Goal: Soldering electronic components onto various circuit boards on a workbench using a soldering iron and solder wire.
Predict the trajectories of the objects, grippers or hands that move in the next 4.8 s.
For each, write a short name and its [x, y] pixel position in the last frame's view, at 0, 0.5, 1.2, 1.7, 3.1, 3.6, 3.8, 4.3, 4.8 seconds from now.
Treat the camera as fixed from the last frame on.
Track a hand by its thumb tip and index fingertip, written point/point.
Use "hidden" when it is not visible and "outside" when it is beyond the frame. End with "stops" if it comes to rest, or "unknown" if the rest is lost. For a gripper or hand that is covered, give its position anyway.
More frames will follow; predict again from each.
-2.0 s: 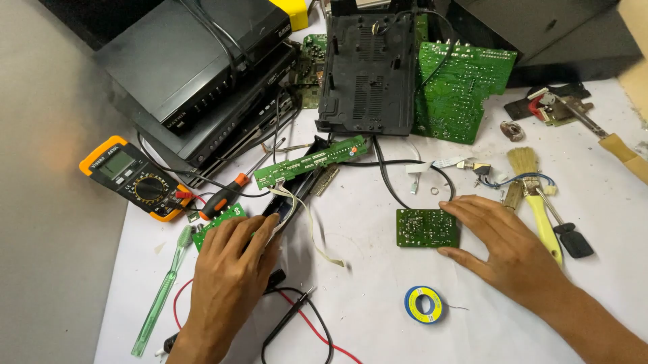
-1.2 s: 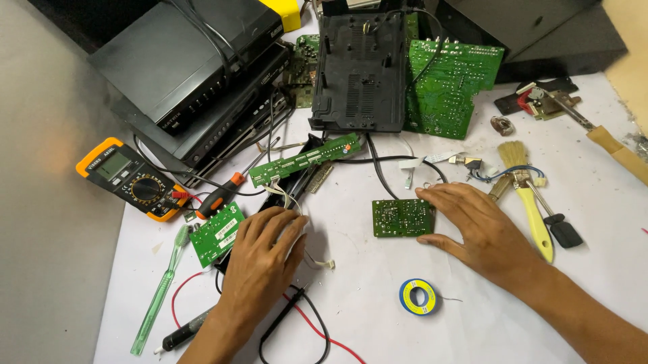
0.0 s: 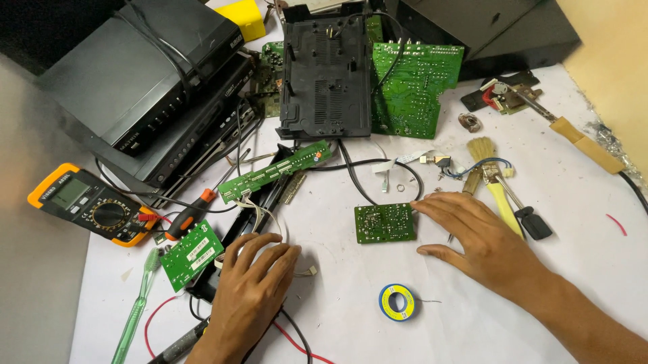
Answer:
small green circuit board: [385, 223] [385, 223] [351, 231] [351, 230] [356, 221] stops
left hand: [294, 259]/[298, 249] [311, 253]/[314, 237] [342, 254]/[326, 213] [342, 252]/[326, 213] [345, 245]/[332, 202] [342, 244]/[333, 201] [345, 245]/[333, 200] [340, 244]/[332, 205] [346, 243]/[335, 205]
right hand: [418, 251]/[413, 203] [411, 247]/[408, 200] [375, 245]/[369, 206] [388, 249]/[385, 208] [400, 242]/[397, 209] [400, 243]/[396, 209] [399, 242]/[396, 209] [424, 220]/[426, 189] [445, 220]/[439, 188]

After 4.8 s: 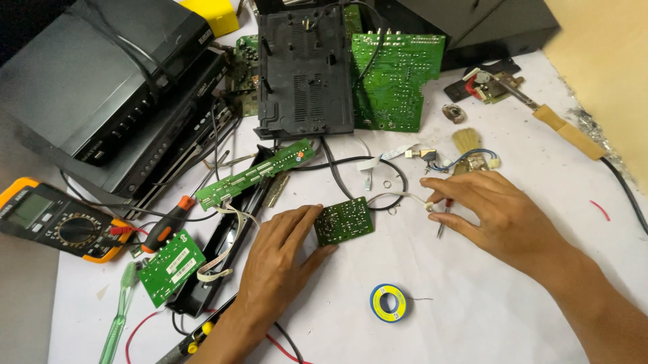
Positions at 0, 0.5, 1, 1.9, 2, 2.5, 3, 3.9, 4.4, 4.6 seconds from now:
wooden-handled soldering iron: [543, 113] [543, 113] [543, 113] [543, 113] [543, 113] hidden hidden [429, 200] [466, 225] [506, 160]
left hand: [334, 244]/[320, 206] [334, 245]/[320, 206] [335, 251]/[312, 212] [334, 250]/[312, 209] [335, 251]/[308, 208] [334, 251]/[309, 207] [359, 273]/[356, 249] [481, 178]/[493, 169] [525, 215]/[518, 185] [532, 286]/[500, 211]
right hand: [433, 216]/[425, 183] [440, 212]/[428, 177] [454, 203]/[448, 168] [569, 139]/[577, 126] [571, 140]/[582, 123] unknown

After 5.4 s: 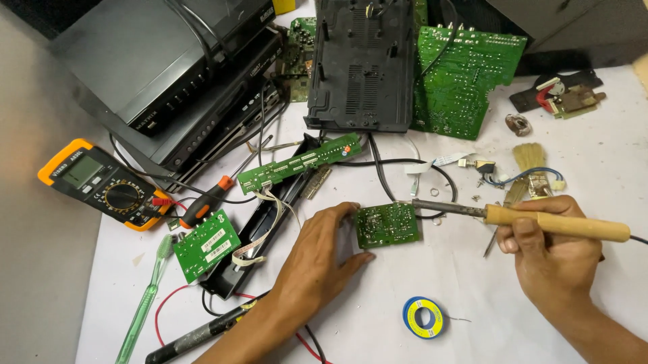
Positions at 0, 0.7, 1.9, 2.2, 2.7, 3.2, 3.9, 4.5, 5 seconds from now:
wooden-handled soldering iron: [498, 214] [488, 223] [483, 221] [483, 220] [483, 218] [481, 218] [479, 218] [481, 219] [484, 221]
right hand: [525, 217]/[522, 214] [517, 222]/[522, 222] [508, 220]/[513, 217] [508, 218]/[511, 216] [509, 215]/[511, 216] [506, 215]/[507, 215] [505, 215]/[505, 215] [506, 216]/[509, 215] [513, 219]/[514, 218]

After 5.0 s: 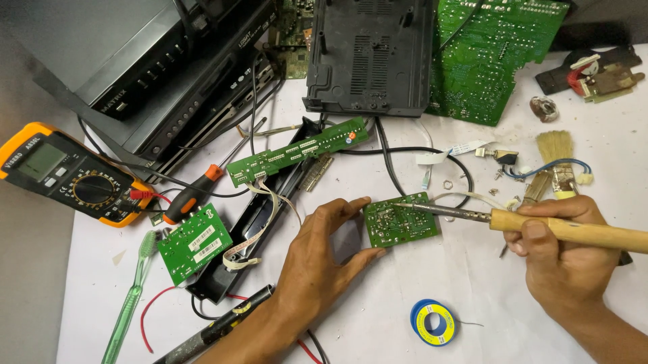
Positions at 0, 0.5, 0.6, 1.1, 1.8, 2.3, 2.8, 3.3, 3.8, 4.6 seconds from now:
wooden-handled soldering iron: [504, 220] [500, 220] [501, 220] [502, 221] [504, 221] [502, 228] [488, 226] stops
right hand: [534, 217]/[534, 215] [529, 218]/[530, 215] [528, 218]/[529, 214] [530, 221]/[533, 216] [534, 223]/[538, 217] [534, 229]/[530, 222] [513, 228]/[517, 221] [508, 224]/[511, 218] [505, 223]/[508, 216] [507, 228]/[510, 221]

